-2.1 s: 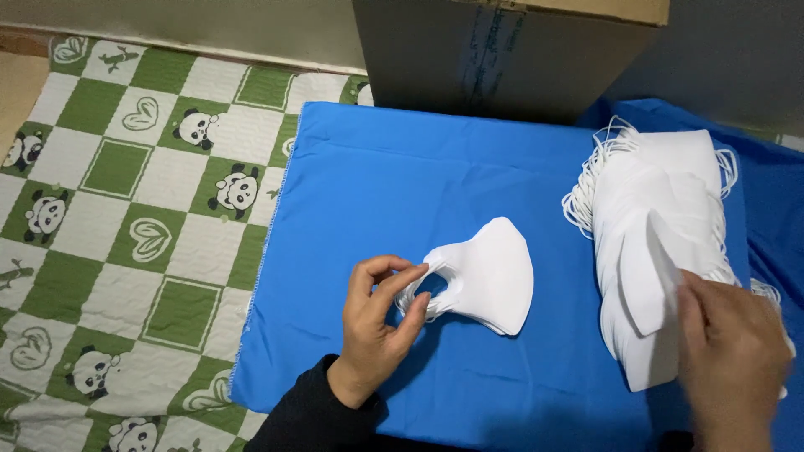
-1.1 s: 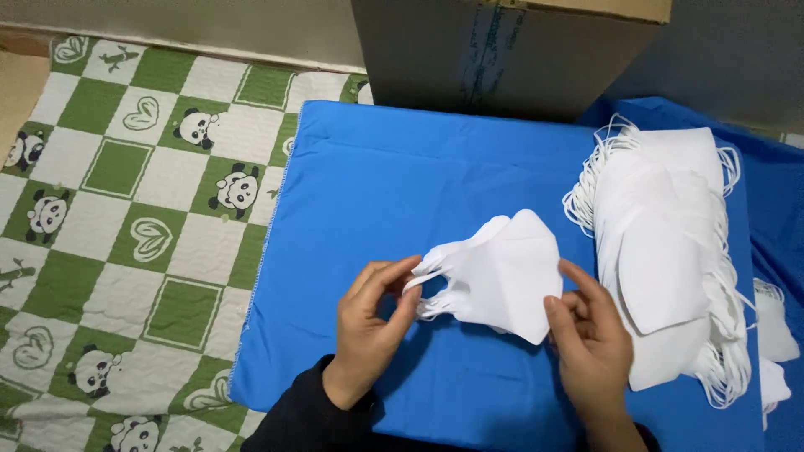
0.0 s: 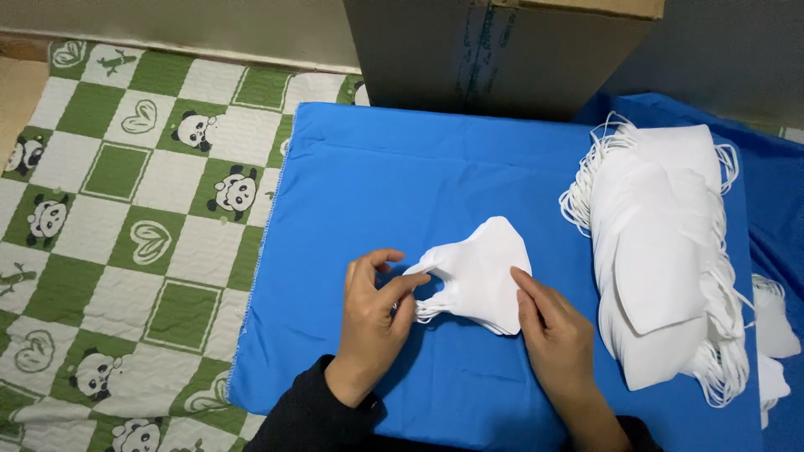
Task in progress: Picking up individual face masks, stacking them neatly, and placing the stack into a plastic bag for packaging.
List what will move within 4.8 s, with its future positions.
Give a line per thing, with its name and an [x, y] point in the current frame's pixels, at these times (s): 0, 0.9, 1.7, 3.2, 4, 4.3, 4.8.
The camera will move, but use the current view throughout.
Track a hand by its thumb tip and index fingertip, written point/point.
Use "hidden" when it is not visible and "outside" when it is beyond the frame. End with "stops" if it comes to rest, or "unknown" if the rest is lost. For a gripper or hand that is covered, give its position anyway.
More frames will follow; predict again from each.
white face mask: [658, 276] [658, 276] [653, 263] [491, 270] hidden hidden hidden
small stack of white face masks: [484, 280] [484, 280] [484, 280] [484, 280] [482, 275] [486, 278] [497, 304]
left hand: [410, 293]/[428, 281] [419, 284]/[415, 279] [436, 299]/[430, 291] [418, 282]/[416, 255] [445, 271]/[418, 233] [484, 272]/[457, 231] [480, 332]/[480, 281]
right hand: [518, 300]/[517, 271] [517, 301]/[516, 268] [618, 301]/[656, 262] [532, 294]/[543, 259] [509, 292]/[540, 254] [509, 293]/[538, 254] [513, 337]/[535, 265]

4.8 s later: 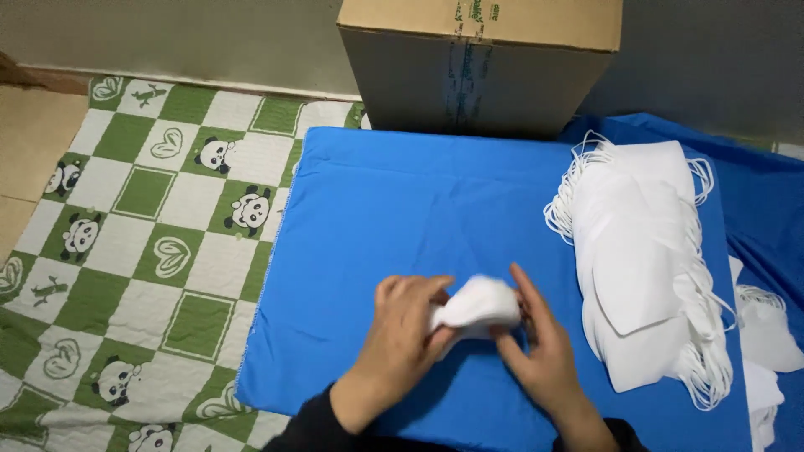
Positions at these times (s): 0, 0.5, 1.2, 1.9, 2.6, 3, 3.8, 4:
small stack of white face masks: [477, 308] [470, 325] [463, 326] [470, 330] [471, 331] [470, 332] [472, 320] [474, 313]
left hand: [457, 331]/[452, 283] [456, 336]/[455, 298] [457, 338]/[456, 296] [461, 337]/[462, 316] [457, 342]/[462, 316] [454, 345]/[461, 315] [408, 363]/[412, 313] [417, 342]/[415, 304]
right hand: [494, 340]/[513, 272] [483, 353]/[503, 285] [482, 366]/[482, 296] [493, 370]/[509, 287] [514, 378]/[528, 287] [489, 383]/[492, 297] [506, 327]/[507, 294] [503, 321]/[515, 283]

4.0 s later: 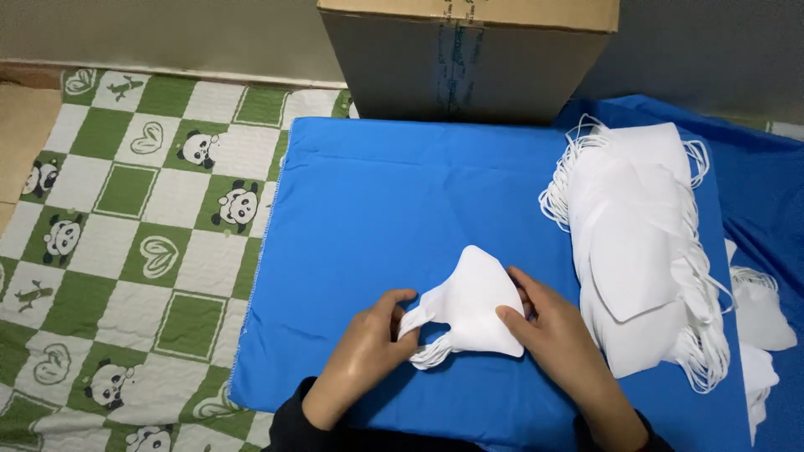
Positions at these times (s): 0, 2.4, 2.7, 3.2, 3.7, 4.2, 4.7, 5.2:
small stack of white face masks: [472, 306] [472, 313] [472, 313] [472, 313] [476, 304] [476, 311] [448, 310] [445, 308]
clear plastic bag: hidden hidden [574, 291] [493, 280] [395, 217] [407, 210] [425, 222] [420, 216]
left hand: [414, 338]/[412, 299] [395, 334]/[389, 297] [410, 367]/[416, 273] [432, 342]/[403, 252] [372, 250]/[357, 237] [401, 242]/[409, 207] [421, 259]/[429, 245] [436, 266]/[441, 251]

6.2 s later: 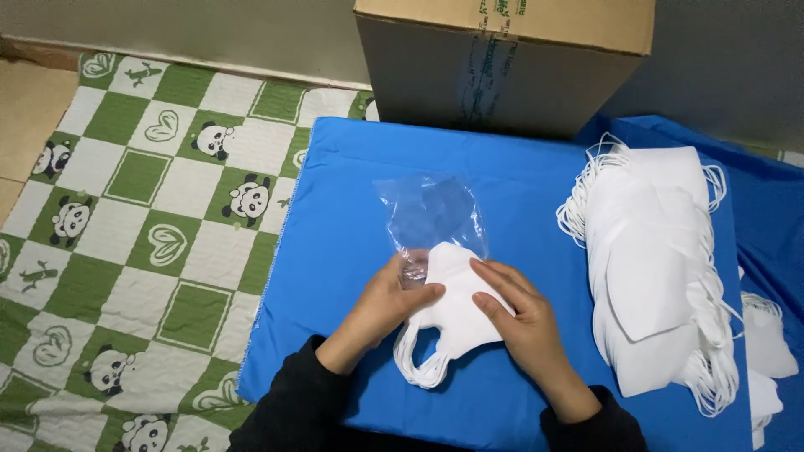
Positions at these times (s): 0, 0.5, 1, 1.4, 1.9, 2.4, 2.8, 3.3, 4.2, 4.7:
small stack of white face masks: [455, 305] [451, 305] [449, 297] [448, 293] [448, 290] [451, 281] [448, 278] [450, 280] [435, 296] [453, 285]
clear plastic bag: [433, 227] [435, 232] [425, 230] [411, 234] [403, 238] [421, 232] [416, 231] [416, 248] [408, 275] [436, 266]
left hand: [439, 290]/[430, 260] [434, 288]/[432, 260] [402, 296]/[408, 279] [406, 311]/[410, 285] [412, 323]/[411, 287] [401, 318]/[397, 275] [404, 322]/[407, 287] [421, 337]/[432, 305] [443, 384]/[461, 371] [448, 376]/[463, 376]
right hand: [475, 301]/[472, 266] [476, 354]/[457, 275] [476, 307]/[456, 266] [478, 292]/[440, 262] [478, 286]/[427, 269] [486, 285]/[425, 268] [485, 286]/[427, 258] [484, 293]/[428, 263] [465, 307]/[411, 286] [483, 299]/[435, 265]

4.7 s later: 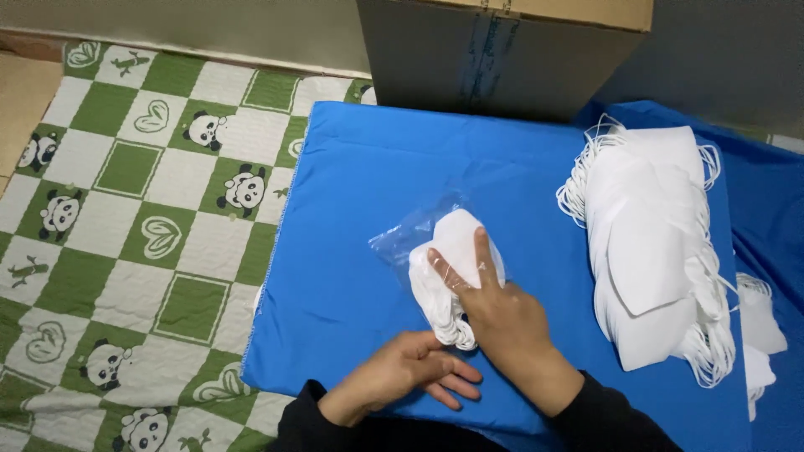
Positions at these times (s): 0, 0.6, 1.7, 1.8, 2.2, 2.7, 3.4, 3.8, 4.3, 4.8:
small stack of white face masks: [454, 269] [451, 262] [449, 248] [449, 249] [447, 251] [448, 246] [451, 245] [458, 248] stops
clear plastic bag: [436, 251] [445, 252] [443, 250] [443, 251] [443, 254] [443, 251] [446, 253] [456, 259] stops
left hand: [449, 359]/[463, 359] [429, 351]/[449, 344] [436, 323]/[440, 294] [443, 328]/[446, 294] [451, 337]/[410, 285] [440, 298]/[417, 245] [430, 298]/[412, 250] [416, 293]/[421, 259] [430, 302]/[430, 287] [428, 306]/[434, 289]
right hand: [483, 283]/[436, 250] [485, 294]/[455, 250] [469, 293]/[437, 264] [471, 293]/[442, 261] [472, 299]/[459, 260] [462, 314]/[451, 279] [465, 330]/[452, 295] [457, 355]/[442, 326] [502, 355]/[484, 311] [511, 351]/[490, 307]

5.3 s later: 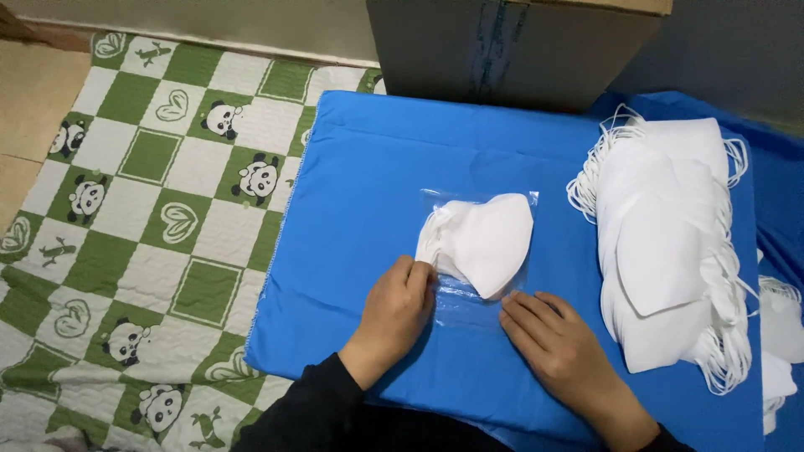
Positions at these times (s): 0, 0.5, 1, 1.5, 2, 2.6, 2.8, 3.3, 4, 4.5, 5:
small stack of white face masks: [477, 244] [479, 243] [482, 244] [478, 250] [482, 254] [478, 250] [479, 251] [479, 252] [486, 292] [492, 309] [482, 342]
clear plastic bag: [477, 255] [475, 254] [478, 254] [475, 261] [480, 259] [477, 252] [479, 251] [478, 252] [485, 293] [491, 311] [481, 344]
left hand: [427, 285]/[429, 279] [483, 289]/[455, 215] [477, 303]/[447, 228] [466, 336]/[461, 308] [436, 320]/[433, 307] [437, 273]/[425, 279] [438, 270]/[424, 274] [443, 280]/[417, 246] [449, 336]/[454, 287] [468, 363]/[460, 298] [450, 395]/[465, 348]
right hand: [508, 340]/[500, 314] [510, 339]/[503, 315] [512, 340]/[502, 316] [509, 345]/[503, 322] [518, 330]/[512, 313] [515, 291]/[513, 289] [515, 292]/[511, 292] [520, 290]/[526, 280] [522, 327]/[531, 275] [520, 350]/[524, 314] [524, 388]/[515, 348]

